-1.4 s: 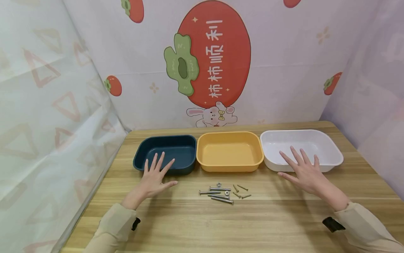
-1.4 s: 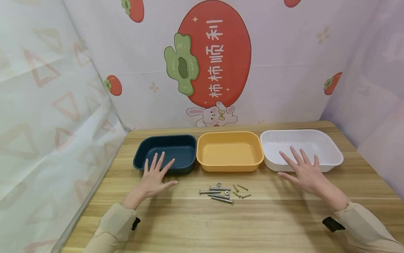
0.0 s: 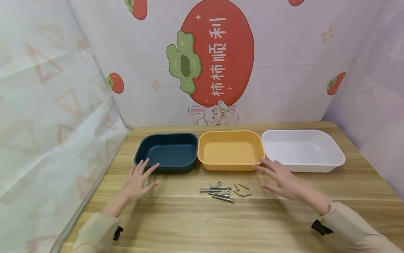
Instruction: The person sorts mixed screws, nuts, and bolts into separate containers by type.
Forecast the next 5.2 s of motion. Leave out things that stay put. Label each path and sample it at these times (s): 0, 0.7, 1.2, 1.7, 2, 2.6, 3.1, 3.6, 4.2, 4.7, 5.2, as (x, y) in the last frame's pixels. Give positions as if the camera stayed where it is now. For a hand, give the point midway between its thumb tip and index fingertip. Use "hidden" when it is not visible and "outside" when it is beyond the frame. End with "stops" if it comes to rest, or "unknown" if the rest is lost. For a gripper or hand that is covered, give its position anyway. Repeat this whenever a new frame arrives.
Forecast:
silver hex nut: (227, 192) (227, 192) (227, 192) (227, 192) (227, 191) (227, 191) (222, 184) (211, 178) (198, 168) (190, 161) (187, 157)
left hand: (158, 175) (147, 171) stops
right hand: (258, 177) (241, 187) (233, 191) (229, 193) (228, 193) (228, 193) (222, 186) (211, 180) (197, 170) (189, 163) (185, 159)

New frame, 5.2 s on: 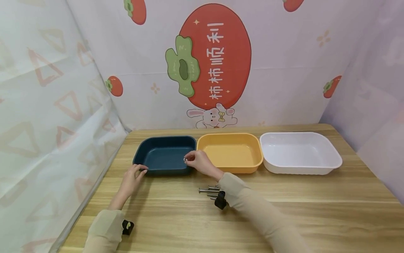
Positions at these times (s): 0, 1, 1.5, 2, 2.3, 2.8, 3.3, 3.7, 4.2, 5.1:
right hand: (184, 161) (187, 167) (193, 172) (204, 177) (211, 181) (217, 184) (217, 186) (218, 186) (217, 186) (214, 185)

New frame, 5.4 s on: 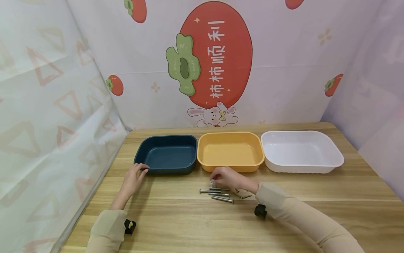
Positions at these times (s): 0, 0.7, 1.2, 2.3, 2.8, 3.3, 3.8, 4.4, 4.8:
silver hex nut: (212, 181) (202, 175) (195, 169) (184, 163) stops
left hand: (146, 171) (147, 171) (147, 171) (147, 170) (147, 170) (147, 170) (147, 169) (153, 167) (168, 164)
right hand: (212, 182) (201, 177) (194, 171) (183, 164) (183, 161) (186, 162) (195, 165) (211, 172) (219, 180)

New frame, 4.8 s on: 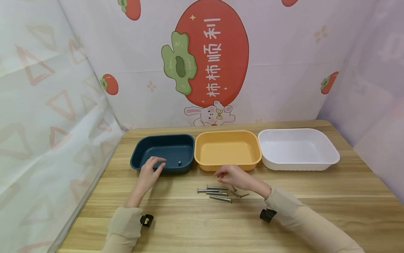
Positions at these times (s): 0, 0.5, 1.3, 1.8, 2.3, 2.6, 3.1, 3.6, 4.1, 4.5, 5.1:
long silver bolt: (217, 188) (217, 188) (217, 188) (216, 187) (217, 187) (219, 186) (220, 180) (224, 174) (227, 167) (229, 162) (230, 156)
left hand: (165, 164) (187, 164) (204, 167) stops
right hand: (216, 180) (221, 185) (222, 188) (221, 189) (220, 189) (222, 187) (225, 181) (228, 176) (231, 169) (232, 164) (233, 157)

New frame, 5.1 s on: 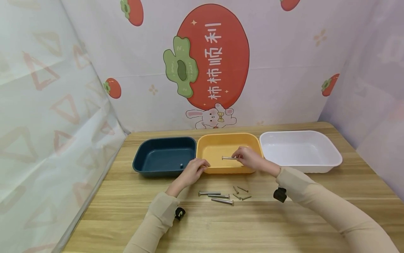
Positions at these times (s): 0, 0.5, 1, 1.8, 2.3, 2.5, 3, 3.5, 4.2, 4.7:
right hand: (235, 159) (235, 156) (231, 161) (226, 168) (224, 179) (224, 185) (224, 197) (226, 203) stops

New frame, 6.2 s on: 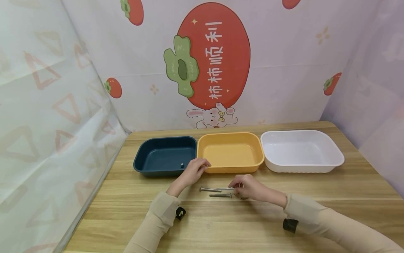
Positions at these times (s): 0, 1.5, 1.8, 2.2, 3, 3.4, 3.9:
long silver bolt: (228, 189) (232, 160) (233, 157) (232, 153) (231, 164) stops
right hand: (233, 190) (237, 162) (237, 158) (236, 154) (232, 155) (230, 159) (228, 165)

